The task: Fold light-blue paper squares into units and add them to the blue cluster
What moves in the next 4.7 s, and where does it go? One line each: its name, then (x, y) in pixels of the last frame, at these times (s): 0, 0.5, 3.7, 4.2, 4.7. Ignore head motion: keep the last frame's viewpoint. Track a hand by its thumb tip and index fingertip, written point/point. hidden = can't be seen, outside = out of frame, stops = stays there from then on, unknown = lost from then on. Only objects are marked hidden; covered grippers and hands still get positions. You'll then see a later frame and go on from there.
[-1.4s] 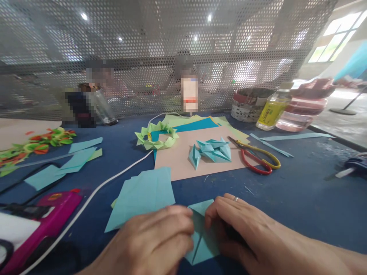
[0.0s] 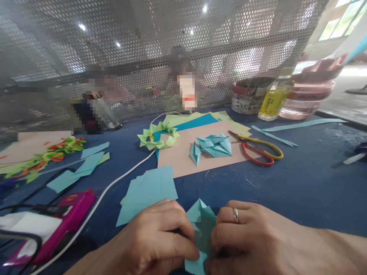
left hand: (188, 248)/(204, 263) (200, 246)/(198, 260) unknown

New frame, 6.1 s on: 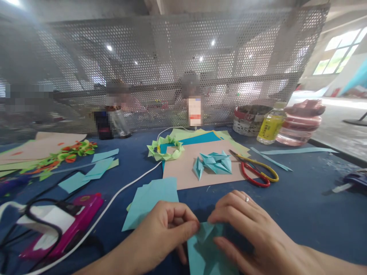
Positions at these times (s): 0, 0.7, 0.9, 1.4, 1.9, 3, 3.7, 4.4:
light-blue origami paper unit: (209, 249) (208, 255) (209, 256) (212, 258) (212, 248) (199, 229) (204, 233) (202, 229)
left hand: (207, 227)/(198, 234) (210, 258)/(203, 261) (213, 262)/(202, 265) (211, 247)/(196, 270) (206, 226)/(189, 254) (197, 206)/(194, 212) (203, 235)/(194, 203) (188, 236)/(196, 236)
right hand: (217, 229)/(210, 224) (212, 233)/(221, 250) (210, 238)/(222, 255) (209, 232)/(227, 253) (212, 219)/(221, 234) (210, 261)/(208, 248) (223, 243)/(207, 250) (222, 233)/(220, 258)

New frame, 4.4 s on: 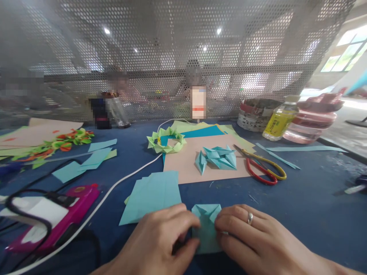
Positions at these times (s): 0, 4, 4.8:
left hand: (191, 234)/(200, 234) (186, 229)/(197, 235) (200, 227)/(211, 231)
right hand: (231, 235)/(226, 260) (224, 222)/(223, 215) (225, 225)/(225, 219)

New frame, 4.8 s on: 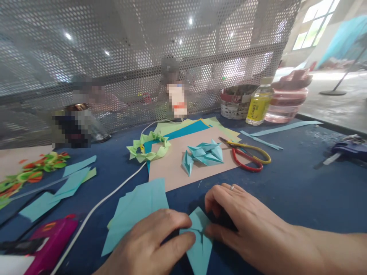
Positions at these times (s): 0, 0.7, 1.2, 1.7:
light-blue origami paper unit: (198, 238) (195, 232) (198, 233) (197, 230)
left hand: (186, 237)/(199, 238) (205, 249)/(208, 224) unknown
right hand: (217, 224)/(214, 220) (209, 238)/(219, 252) (210, 245)/(219, 254) (215, 235)/(219, 247)

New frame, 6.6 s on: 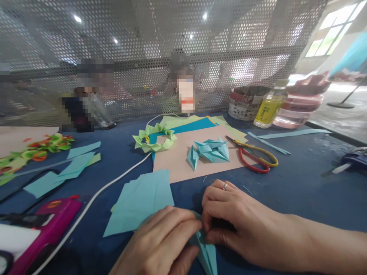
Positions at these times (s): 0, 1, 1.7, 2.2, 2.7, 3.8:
light-blue origami paper unit: (204, 243) (195, 226) (195, 227) (193, 224) (192, 223) (189, 226)
right hand: (209, 235)/(213, 237) (211, 228)/(214, 240) (208, 232)/(217, 244) (217, 232)/(217, 241) (217, 227)/(218, 235) (221, 226)/(215, 221)

